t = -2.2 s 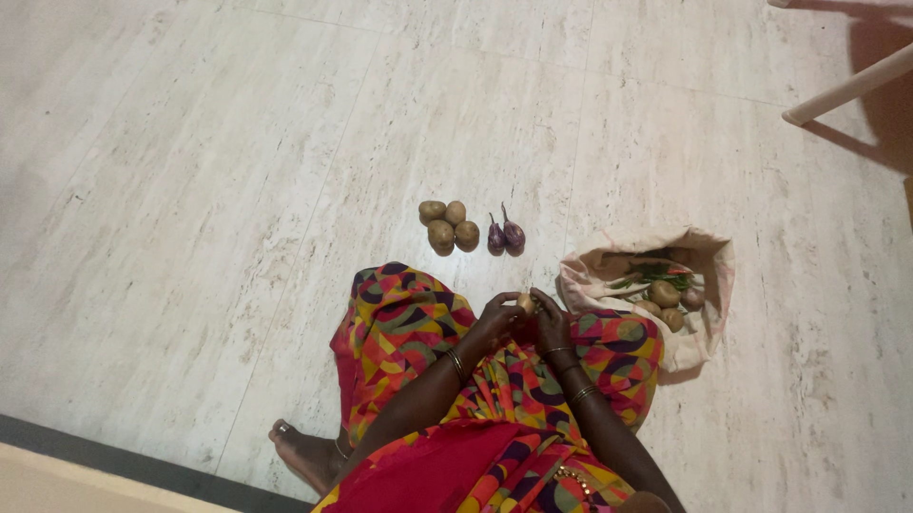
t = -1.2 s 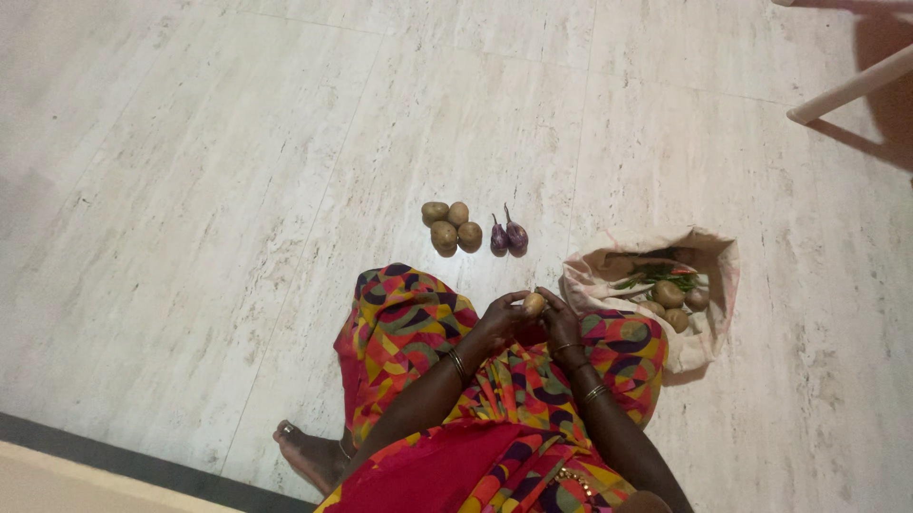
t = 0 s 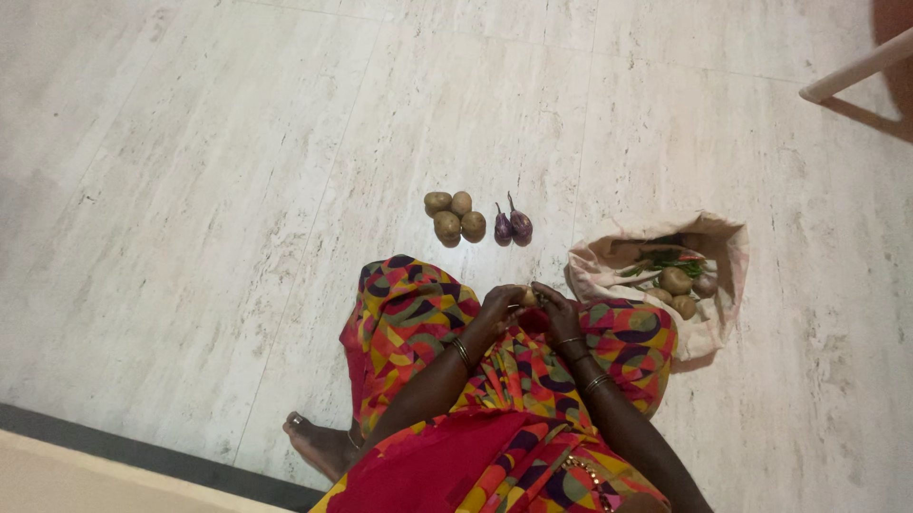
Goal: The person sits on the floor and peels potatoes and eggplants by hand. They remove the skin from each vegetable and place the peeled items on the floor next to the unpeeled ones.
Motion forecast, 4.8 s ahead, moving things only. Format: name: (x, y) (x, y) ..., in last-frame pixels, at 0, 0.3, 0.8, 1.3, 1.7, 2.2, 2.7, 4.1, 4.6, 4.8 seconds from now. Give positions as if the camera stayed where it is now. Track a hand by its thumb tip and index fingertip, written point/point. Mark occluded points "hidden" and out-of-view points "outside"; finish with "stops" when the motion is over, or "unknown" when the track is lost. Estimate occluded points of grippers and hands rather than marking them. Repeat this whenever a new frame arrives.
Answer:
left hand: (521, 286)/(524, 286) (517, 279)/(522, 283) (536, 301)/(540, 293) (524, 284)/(525, 280) (537, 304)/(539, 292) (526, 293)/(523, 285) (531, 303)/(531, 290) (535, 308)/(525, 289) (522, 282)/(527, 278) (525, 291)/(514, 283)
right hand: (541, 298)/(533, 286) (538, 303)/(531, 287) (547, 296)/(538, 284) (539, 316)/(527, 292) (543, 299)/(534, 284) (536, 308)/(527, 286) (541, 296)/(533, 282) (537, 301)/(528, 287) (539, 294)/(532, 281) (535, 302)/(529, 284)

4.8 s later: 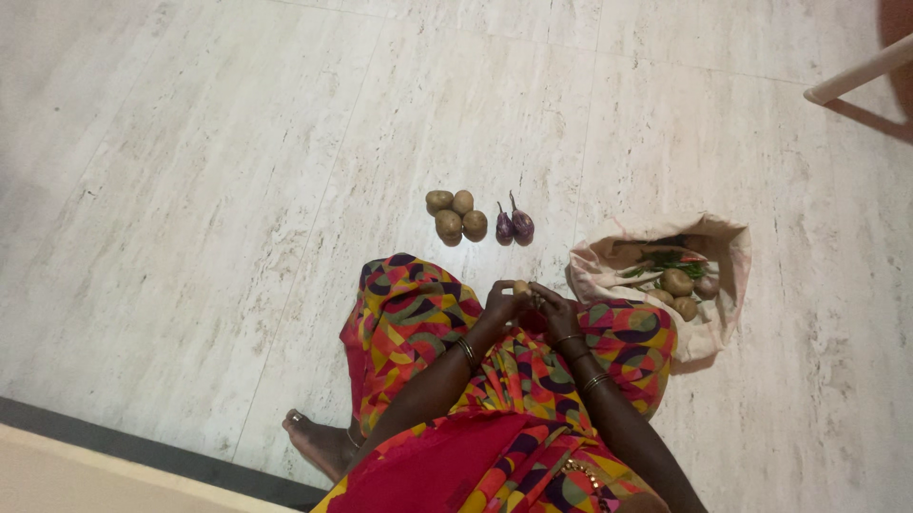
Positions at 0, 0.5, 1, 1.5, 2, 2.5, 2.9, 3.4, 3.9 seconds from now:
small light-brown potato: (521, 289) (532, 293) (524, 296) (534, 307) (530, 303) (522, 292) (531, 295) (526, 287) (523, 290)
left hand: (528, 291)/(516, 284) (526, 283)/(534, 286) (535, 302)/(523, 288) (533, 304)/(540, 301) (525, 292)/(532, 295) (531, 297)/(519, 288) (540, 307)/(532, 282) (530, 295)/(526, 271) (526, 293)/(523, 271)

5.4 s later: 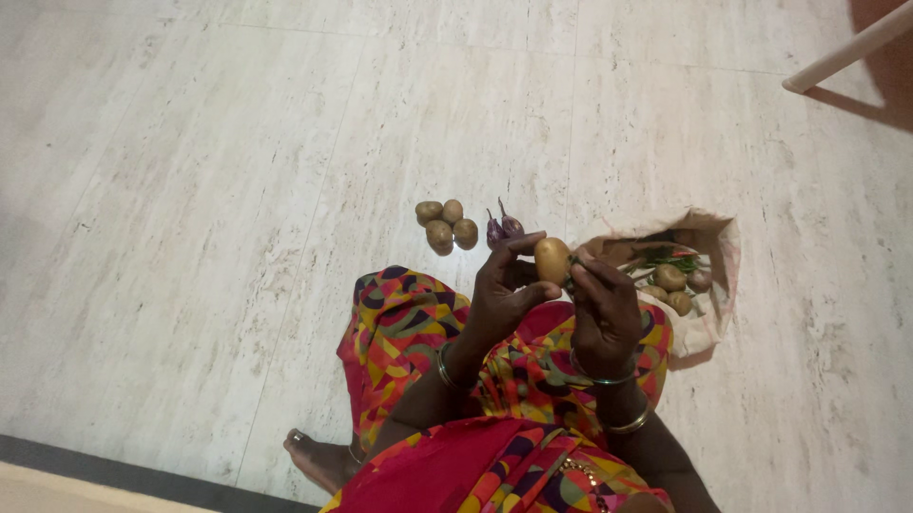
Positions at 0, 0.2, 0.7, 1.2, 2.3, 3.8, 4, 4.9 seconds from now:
small light-brown potato: (552, 261) (552, 277) (542, 270) (534, 268) (536, 270) (542, 273) (551, 297) (546, 293)
small dark green scrubbing piece: (572, 268) (566, 273) (553, 280) (555, 282) (545, 287) (549, 285) (564, 283) (562, 280)
left hand: (557, 288)/(543, 236) (549, 308)/(549, 253) (540, 298)/(536, 241) (528, 289)/(521, 242) (537, 301)/(529, 244) (539, 306)/(535, 245) (540, 324)/(550, 262) (538, 323)/(547, 258)
right hand: (577, 287)/(575, 270) (580, 291)/(574, 275) (566, 300)/(558, 285) (567, 298)/(561, 284) (562, 308)/(550, 293) (565, 301)/(554, 289) (579, 296)/(570, 282) (576, 298)/(570, 281)

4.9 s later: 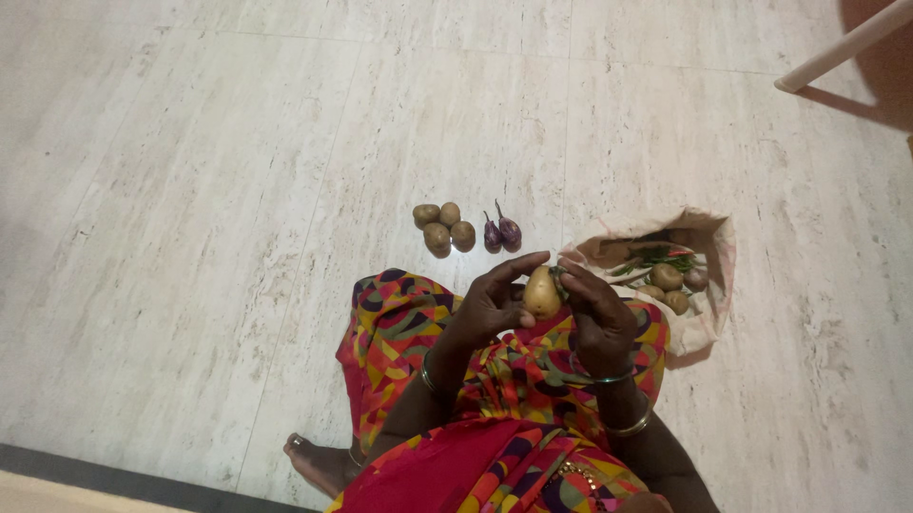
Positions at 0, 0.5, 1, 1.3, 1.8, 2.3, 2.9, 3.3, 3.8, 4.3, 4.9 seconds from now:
small light-brown potato: (542, 292) (536, 274) (536, 279) (530, 276) (540, 299) (534, 291) (539, 289) (544, 299) (540, 287) stops
small dark green scrubbing piece: (558, 279) (541, 285) (550, 284) (536, 286) (552, 285) (544, 287) (549, 286) (554, 288) (551, 288) (545, 287) (555, 277)
left hand: (534, 322)/(543, 258) (537, 303)/(529, 245) (538, 315)/(534, 245) (541, 309)/(530, 244) (547, 340)/(548, 259) (540, 331)/(537, 266) (549, 322)/(546, 258) (544, 331)/(548, 267) (544, 321)/(541, 256) (543, 310)/(536, 250) (542, 315)/(531, 257)
right hand: (572, 296)/(566, 279) (560, 306)/(549, 292) (568, 299)/(558, 284) (556, 307)/(544, 292) (572, 303)/(558, 281) (568, 307)/(554, 290) (567, 303)/(556, 290) (573, 304)/(562, 289) (574, 307)/(561, 290) (566, 303)/(556, 290) (567, 294)/(562, 276)

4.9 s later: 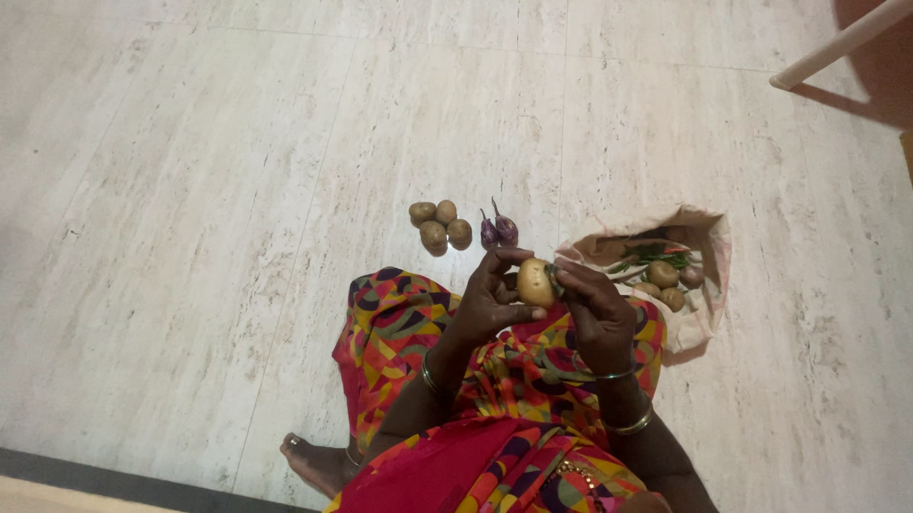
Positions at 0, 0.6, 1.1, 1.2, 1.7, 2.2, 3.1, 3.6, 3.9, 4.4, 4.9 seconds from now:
small dark green scrubbing piece: (553, 276) (554, 277) (546, 278) (544, 278) (555, 275) (532, 279) (549, 272) (551, 274) (547, 277) (554, 275) (556, 274)
left hand: (540, 314)/(529, 256) (551, 322)/(552, 269) (538, 298)/(515, 244) (539, 299)/(515, 247) (548, 322)/(544, 258) (535, 301)/(522, 247) (528, 287)/(514, 250) (548, 308)/(547, 259) (550, 318)/(544, 257) (548, 308)/(553, 270) (543, 296)/(541, 262)
right hand: (566, 293)/(560, 275) (570, 287)/(561, 273) (556, 293)/(552, 277) (556, 293)/(552, 279) (572, 292)/(562, 275) (543, 302)/(540, 282) (553, 295)/(554, 276) (559, 295)/(556, 274) (560, 295)/(556, 276) (565, 294)/(562, 275) (566, 290)/(562, 272)

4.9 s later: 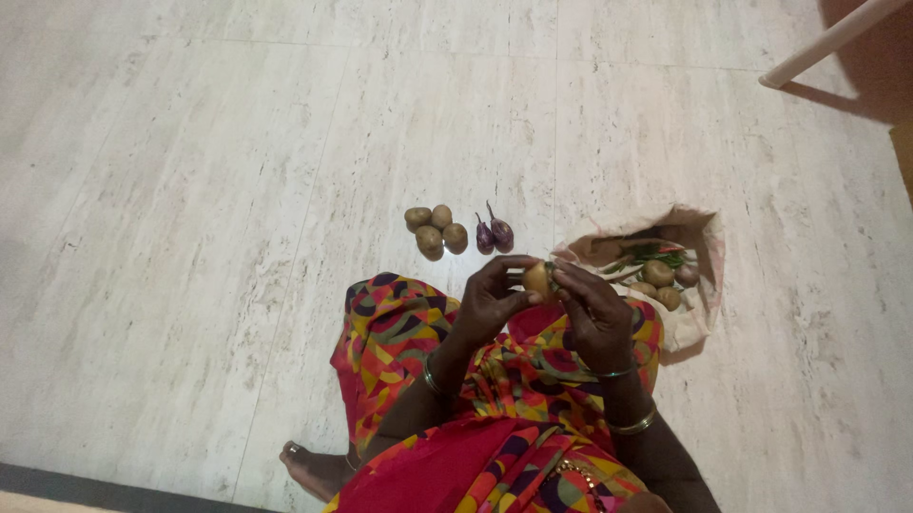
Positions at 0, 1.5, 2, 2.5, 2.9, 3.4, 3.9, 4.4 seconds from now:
small light-brown potato: (538, 281) (557, 294) (529, 272) (553, 291) (528, 268) (552, 293) (542, 274) (543, 274)
left hand: (539, 296)/(536, 263) (555, 321)/(556, 268) (530, 293)/(523, 248) (553, 323)/(549, 261) (535, 293)/(518, 243) (553, 323)/(550, 266) (548, 306)/(534, 248) (544, 303)/(537, 250)
right hand: (562, 291)/(557, 272) (574, 289)/(571, 268) (547, 302)/(550, 275) (575, 291)/(568, 267) (563, 301)/(554, 277) (577, 291)/(568, 271) (565, 295)/(566, 271) (554, 309)/(541, 292)

